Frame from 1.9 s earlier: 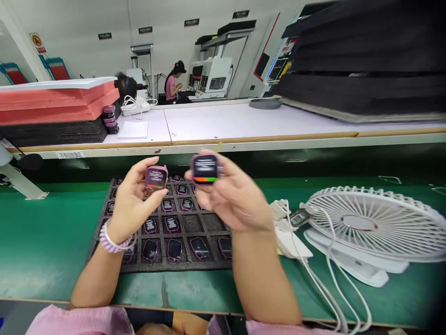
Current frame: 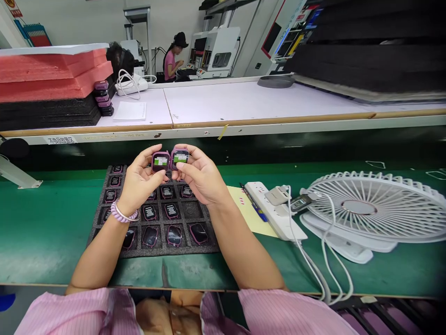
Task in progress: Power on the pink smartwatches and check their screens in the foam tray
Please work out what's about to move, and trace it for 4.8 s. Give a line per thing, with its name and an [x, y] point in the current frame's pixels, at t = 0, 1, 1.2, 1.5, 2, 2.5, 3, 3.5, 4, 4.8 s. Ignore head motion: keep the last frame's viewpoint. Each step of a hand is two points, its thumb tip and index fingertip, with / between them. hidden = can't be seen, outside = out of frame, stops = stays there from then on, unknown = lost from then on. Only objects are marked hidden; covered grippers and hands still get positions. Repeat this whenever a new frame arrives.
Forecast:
pink smartwatch: [160, 161] [160, 160] [161, 139] [164, 55] [161, 16] [156, 24] [160, 42] [160, 151] [158, 170] [160, 165]
pink smartwatch: [180, 158] [179, 158] [183, 136] [200, 52] [205, 7] [200, 14] [201, 37] [188, 151] [183, 171] [183, 164]
left hand: [166, 172]/[161, 146] [156, 166]/[159, 142] [155, 147]/[160, 119] [157, 84]/[165, 17] [174, 58]/outside [164, 64]/outside [172, 74]/outside [172, 169]/[158, 125] [168, 185]/[158, 149] [170, 179]/[160, 147]
right hand: [173, 164]/[175, 148] [176, 161]/[175, 145] [189, 120]/[178, 121] [215, 12]/[194, 29] [205, 37]/outside [199, 47]/outside [197, 61]/[189, 8] [189, 170]/[182, 130] [184, 188]/[177, 154] [183, 181]/[178, 151]

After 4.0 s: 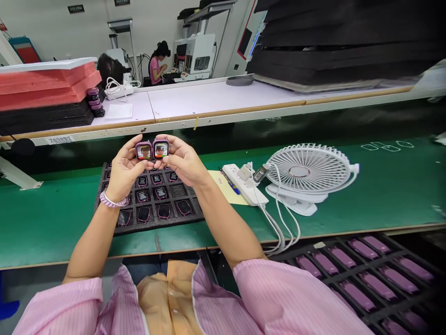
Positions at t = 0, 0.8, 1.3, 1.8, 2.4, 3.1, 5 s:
pink smartwatch: [144, 151] [145, 148] [142, 129] [135, 79] [130, 67] [133, 139] hidden
pink smartwatch: [161, 149] [162, 145] [161, 125] [159, 71] [157, 60] [150, 139] hidden
left hand: [151, 161]/[142, 136] [153, 157]/[144, 135] [150, 139]/[141, 114] [145, 94]/[132, 57] [139, 82]/[126, 43] [138, 145]/[130, 126] unknown
right hand: [162, 160]/[156, 138] [162, 157]/[157, 136] [162, 139]/[155, 115] [164, 90]/[154, 56] [162, 80]/[152, 41] [153, 152]/[146, 129] unknown

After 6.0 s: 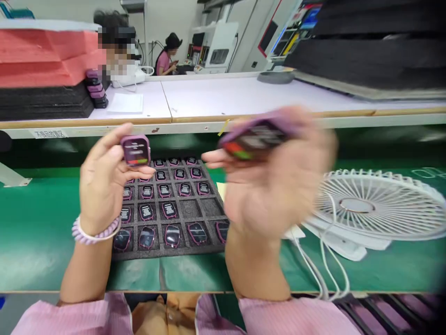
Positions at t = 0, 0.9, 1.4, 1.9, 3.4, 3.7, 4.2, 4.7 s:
pink smartwatch: [136, 151] [157, 156] [157, 158] [155, 161] [152, 157] [154, 154] [156, 159] [156, 155]
pink smartwatch: [256, 138] [177, 152] [175, 155] [174, 156] [173, 156] [173, 155] [177, 157] [178, 157]
left hand: [128, 145]/[133, 129] [161, 164]/[156, 140] [162, 162]/[158, 143] [165, 165]/[159, 146] [161, 164]/[155, 142] [162, 168]/[157, 137] [161, 158]/[158, 143] [161, 163]/[158, 138]
right hand: [211, 140]/[195, 134] [173, 163]/[173, 141] [171, 162]/[172, 143] [168, 161]/[171, 145] [170, 160]/[168, 143] [167, 163]/[171, 141] [180, 147]/[173, 145] [168, 161]/[174, 146]

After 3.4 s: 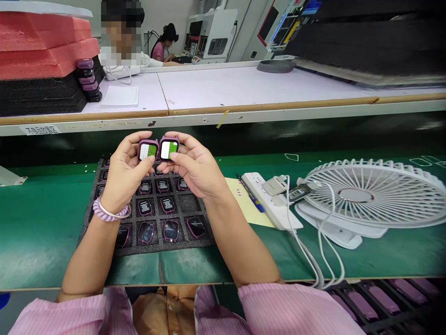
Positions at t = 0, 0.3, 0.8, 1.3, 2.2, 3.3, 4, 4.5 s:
pink smartwatch: [148, 151] [150, 148] [152, 153] [152, 149] [155, 150] [155, 157] [191, 202] [189, 204]
pink smartwatch: [169, 149] [169, 147] [173, 150] [174, 150] [177, 150] [181, 153] [213, 201] [210, 206]
left hand: [157, 158]/[151, 135] [158, 162]/[153, 129] [157, 152]/[153, 137] [158, 157]/[154, 131] [160, 155]/[156, 133] [167, 167]/[159, 145] [193, 215]/[190, 193] [102, 236]/[97, 237]
right hand: [166, 154]/[164, 136] [164, 157]/[167, 134] [176, 139]/[170, 138] [164, 154]/[170, 139] [164, 155]/[174, 139] [185, 155]/[179, 141] [210, 208]/[200, 188] [140, 234]/[141, 226]

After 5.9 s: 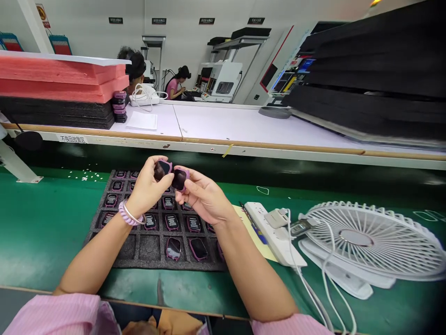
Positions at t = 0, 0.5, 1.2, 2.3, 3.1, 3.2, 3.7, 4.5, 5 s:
pink smartwatch: [162, 170] [157, 170] [155, 170] [158, 171] [158, 171] [158, 171] [159, 168] [163, 211] [165, 221]
pink smartwatch: [180, 179] [180, 171] [179, 174] [181, 173] [180, 174] [181, 174] [180, 174] [182, 211] [182, 218]
left hand: [170, 176]/[166, 161] [165, 176]/[162, 159] [165, 175]/[161, 160] [170, 175]/[163, 162] [170, 176]/[164, 162] [171, 176]/[165, 162] [169, 172]/[161, 154] [166, 217]/[164, 203] [169, 228]/[164, 213]
right hand: [183, 183]/[174, 171] [184, 176]/[173, 163] [183, 178]/[171, 165] [182, 180]/[173, 164] [182, 180]/[173, 165] [182, 180]/[172, 165] [180, 174]/[174, 162] [176, 220]/[173, 202] [176, 228]/[174, 213]

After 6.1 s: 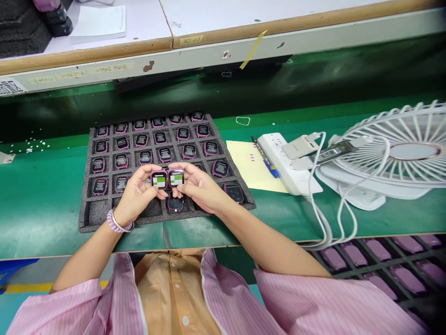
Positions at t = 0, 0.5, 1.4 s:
right hand: [175, 190]/[170, 168] [174, 180]/[171, 170] [172, 185]/[169, 168]

